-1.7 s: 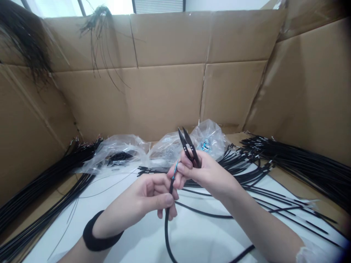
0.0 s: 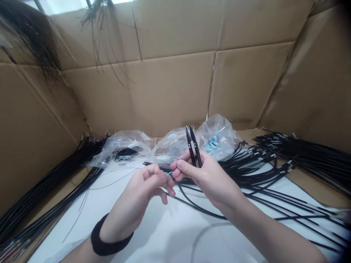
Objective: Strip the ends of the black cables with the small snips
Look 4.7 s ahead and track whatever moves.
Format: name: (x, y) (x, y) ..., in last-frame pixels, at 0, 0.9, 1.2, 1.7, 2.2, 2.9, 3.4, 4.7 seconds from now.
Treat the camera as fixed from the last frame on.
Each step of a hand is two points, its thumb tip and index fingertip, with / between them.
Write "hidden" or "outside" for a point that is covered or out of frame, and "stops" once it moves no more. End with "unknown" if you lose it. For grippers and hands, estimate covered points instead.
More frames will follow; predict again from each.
small black snips: (194, 146) (195, 146) (196, 143) (202, 164) (181, 169) (178, 165) (175, 159) (174, 151)
black cable: (197, 207) (196, 224) (190, 248) (183, 245) (182, 246) (160, 243) (175, 239) (154, 240)
left hand: (169, 176)/(162, 183) (156, 178)/(164, 172) (178, 186)/(180, 201) (172, 181)/(162, 192) (174, 182)/(166, 191) (161, 170)/(151, 185) (157, 168)/(158, 161) (165, 157)/(170, 160)
right hand: (175, 160)/(178, 164) (178, 163)/(181, 168) (182, 157)/(181, 159) (197, 174)/(203, 179) (178, 177)/(180, 183) (171, 173)/(176, 177) (172, 166)/(182, 175) (176, 158)/(183, 171)

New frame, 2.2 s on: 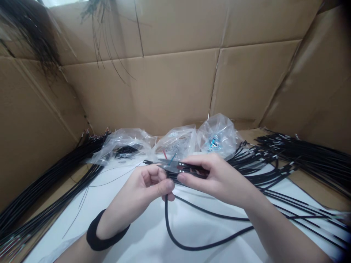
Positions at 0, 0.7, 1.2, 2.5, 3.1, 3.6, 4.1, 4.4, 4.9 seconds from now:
small black snips: (184, 168) (180, 164) (177, 158) (176, 150) (180, 151) (182, 151) stops
black cable: (184, 248) (161, 244) (176, 240) (155, 241) (154, 238) (132, 246) (133, 245) (132, 244) (126, 246)
left hand: (176, 182)/(167, 191) (162, 169)/(152, 184) (159, 167)/(160, 160) (167, 156)/(172, 158) (169, 153)/(171, 154) (159, 155)/(159, 149) (169, 154)/(169, 157) (172, 156)/(172, 161) (165, 156)/(168, 150)
right hand: (180, 177)/(182, 183) (173, 172)/(178, 176) (174, 165)/(184, 174) (179, 157)/(185, 170) (181, 157)/(191, 164) (178, 160)/(188, 162) (181, 158)/(193, 160) stops

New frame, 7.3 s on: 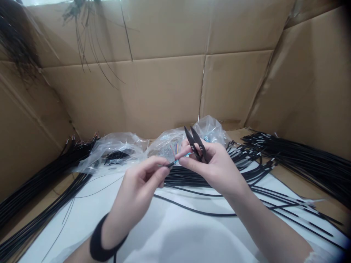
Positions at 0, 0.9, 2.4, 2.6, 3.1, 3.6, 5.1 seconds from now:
small black snips: (195, 144) (190, 144) (199, 143) (205, 138) (243, 111) (217, 130) (195, 147)
black cable: (115, 257) (127, 252) (111, 251) (114, 249) (126, 221) (131, 209) (175, 88)
blue foil scrap: hidden (184, 154) (175, 163) (179, 162) (218, 123) hidden hidden
left hand: (167, 169)/(170, 167) (163, 170)/(164, 168) (166, 170)/(167, 184) (166, 172)/(170, 186) (150, 160)/(151, 170) (136, 156)/(139, 141) unknown
right hand: (180, 160)/(177, 159) (180, 158)/(173, 161) (179, 161)/(180, 155) (181, 161)/(181, 154) (222, 119)/(221, 119) (211, 133)/(211, 136) (195, 148)/(181, 136)

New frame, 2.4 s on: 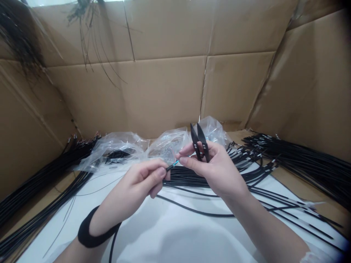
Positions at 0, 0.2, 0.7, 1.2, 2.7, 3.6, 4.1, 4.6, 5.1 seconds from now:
small black snips: (200, 142) (205, 138) (243, 111) (217, 130) (196, 146) (289, 129) (297, 171) (282, 171) (163, 154)
black cable: (112, 246) (116, 244) (127, 218) (132, 206) (177, 89) (223, 146) (214, 182) (213, 187) (209, 187)
blue foil scrap: (176, 162) (180, 161) (219, 124) hidden hidden hidden hidden hidden hidden
left hand: (167, 169)/(167, 183) (167, 171)/(170, 184) (151, 159)/(151, 169) (137, 155)/(140, 140) unknown
right hand: (180, 160)/(181, 154) (182, 160)/(182, 154) (223, 120)/(221, 120) (212, 133)/(212, 137) (196, 147)/(181, 136) (261, 129)/(251, 126) (277, 159)/(268, 156) (280, 176)/(278, 173) (153, 167)/(152, 164)

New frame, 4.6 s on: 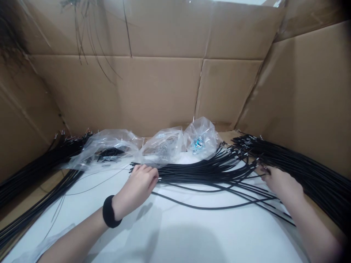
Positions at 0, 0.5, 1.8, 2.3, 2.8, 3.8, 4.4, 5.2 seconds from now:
small black snips: (264, 168) (161, 152) (164, 152) (169, 154) (171, 149) (160, 152) (165, 147) (164, 149)
black cable: (206, 183) (204, 182) (207, 191) (201, 196) (207, 196) (182, 201) (184, 201) (181, 198)
left hand: (158, 176)/(156, 182) (150, 158)/(148, 170) (148, 163)/(143, 170) (150, 163)/(143, 170) (152, 160)/(150, 161) (147, 165)/(149, 161) (151, 160)/(150, 159) (145, 159)/(146, 158)
right hand: (262, 172)/(261, 170) (151, 164)/(150, 161) (150, 162)/(152, 162) (152, 159)/(154, 164) (153, 154)/(156, 159) (151, 154)/(154, 160) (155, 151)/(159, 157) (153, 155)/(159, 162)

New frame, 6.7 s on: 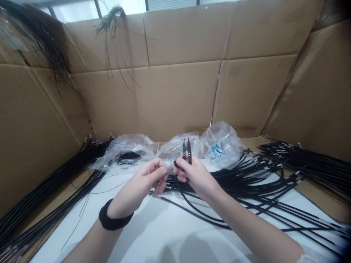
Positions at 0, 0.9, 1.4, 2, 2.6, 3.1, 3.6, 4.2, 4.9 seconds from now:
small black snips: (187, 152) (208, 136) (210, 150) (206, 167) (193, 160) (202, 147) (208, 139) (208, 139) (216, 138)
black cable: (206, 217) (219, 221) (219, 225) (218, 225) (207, 228) (212, 220) (219, 218) (199, 216) (198, 227)
left hand: (169, 167)/(164, 177) (179, 163)/(186, 170) (184, 171)/(191, 180) (192, 183)/(191, 194) (183, 174)/(184, 186) (184, 160)/(181, 153) (190, 141)/(188, 136) (188, 136)/(191, 139) (185, 134)/(191, 143)
right hand: (175, 157)/(181, 163) (203, 139)/(208, 151) (205, 156)/(212, 162) (199, 175)/(200, 180) (189, 165)/(191, 174) (196, 152)/(197, 159) (202, 142)/(199, 146) (202, 142)/(199, 146) (211, 142)/(210, 147)

